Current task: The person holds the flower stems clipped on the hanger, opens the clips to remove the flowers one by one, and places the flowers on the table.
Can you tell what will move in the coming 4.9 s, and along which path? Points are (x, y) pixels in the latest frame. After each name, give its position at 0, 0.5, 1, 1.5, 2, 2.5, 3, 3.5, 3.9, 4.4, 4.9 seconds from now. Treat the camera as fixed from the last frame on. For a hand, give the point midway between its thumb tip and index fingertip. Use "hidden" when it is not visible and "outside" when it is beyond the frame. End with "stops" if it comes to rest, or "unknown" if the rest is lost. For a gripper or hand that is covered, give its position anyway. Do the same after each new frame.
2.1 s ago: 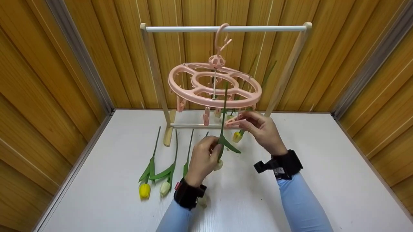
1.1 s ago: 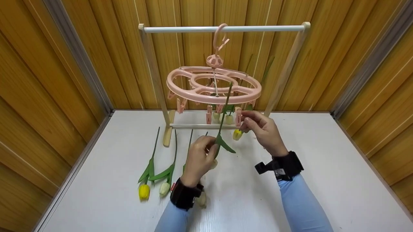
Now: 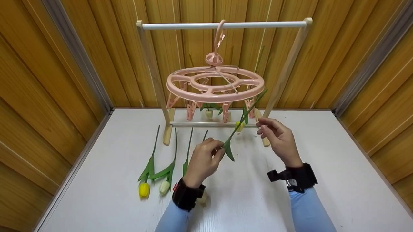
white artificial tulip: (228, 142) (230, 145) (232, 149) (232, 151) (229, 154) (226, 157) (221, 161) (219, 163) (218, 165) (216, 168) (215, 169)
left hand: (228, 151) (231, 155) (233, 158) (232, 161) (230, 164) (227, 166) (221, 169) (219, 172) (219, 173) stops
right hand: (264, 126) (266, 130) (264, 134) (262, 137) (258, 139) (254, 141) (250, 144) (247, 145) (245, 146) stops

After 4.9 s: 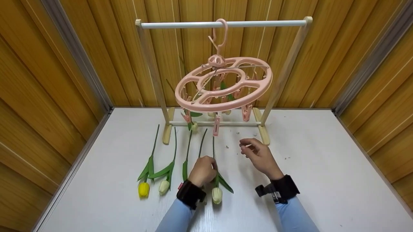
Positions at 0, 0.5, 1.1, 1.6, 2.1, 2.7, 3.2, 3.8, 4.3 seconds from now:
left hand: (218, 175) (220, 176) (221, 176) (221, 173) (224, 167) (213, 148) (209, 134) (216, 136) (224, 138)
right hand: (244, 147) (245, 147) (245, 146) (246, 146) (246, 146) (246, 144) (241, 137) (227, 128) (230, 122)

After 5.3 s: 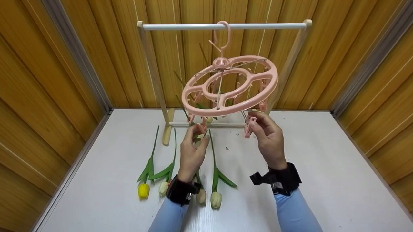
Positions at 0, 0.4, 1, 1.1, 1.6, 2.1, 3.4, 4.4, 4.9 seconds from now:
white artificial tulip: (194, 122) (194, 122) (194, 122) (194, 122) (194, 122) (194, 122) (206, 143) (207, 147) (204, 147)
left hand: (209, 132) (214, 133) (223, 139) (224, 138) (211, 137) (198, 133) (215, 140) (219, 141) (219, 141)
right hand: (253, 120) (254, 119) (226, 134) (223, 133) (225, 133) (236, 134) (232, 137) (219, 136) (220, 130)

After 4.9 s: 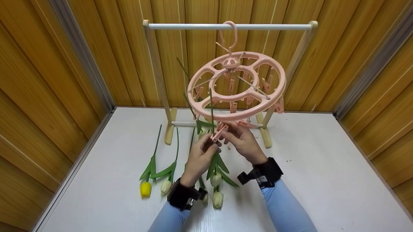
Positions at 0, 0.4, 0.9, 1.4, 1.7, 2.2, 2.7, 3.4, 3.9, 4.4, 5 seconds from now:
right hand: (223, 129) (224, 130) (224, 129) (225, 128) (226, 127) (227, 128) (227, 128) (227, 128) (228, 128) (228, 127) (231, 126)

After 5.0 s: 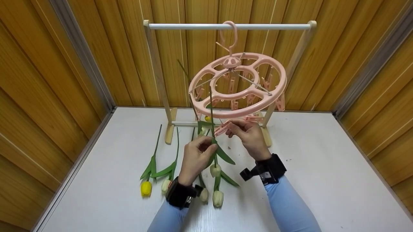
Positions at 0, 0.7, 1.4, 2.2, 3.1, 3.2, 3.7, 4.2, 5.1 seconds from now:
white artificial tulip: (214, 142) (214, 143) (214, 144) (213, 145) (216, 147) (217, 148) (222, 151) (232, 158) (241, 165)
left hand: (220, 146) (220, 148) (217, 148) (216, 147) (216, 150) (218, 150) (223, 154) (232, 160) (242, 168)
right hand: (231, 126) (232, 125) (235, 127) (245, 135) (254, 145) (255, 145) (256, 149) (254, 154) (252, 159)

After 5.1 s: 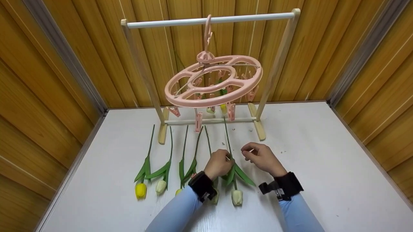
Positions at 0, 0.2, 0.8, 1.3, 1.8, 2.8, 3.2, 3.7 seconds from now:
left hand: (235, 163) (234, 165) (233, 168) (232, 169) (232, 164) (230, 141) stops
right hand: (245, 154) (245, 155) (245, 156) (245, 155) (246, 154) (262, 112) (258, 96) (254, 98)

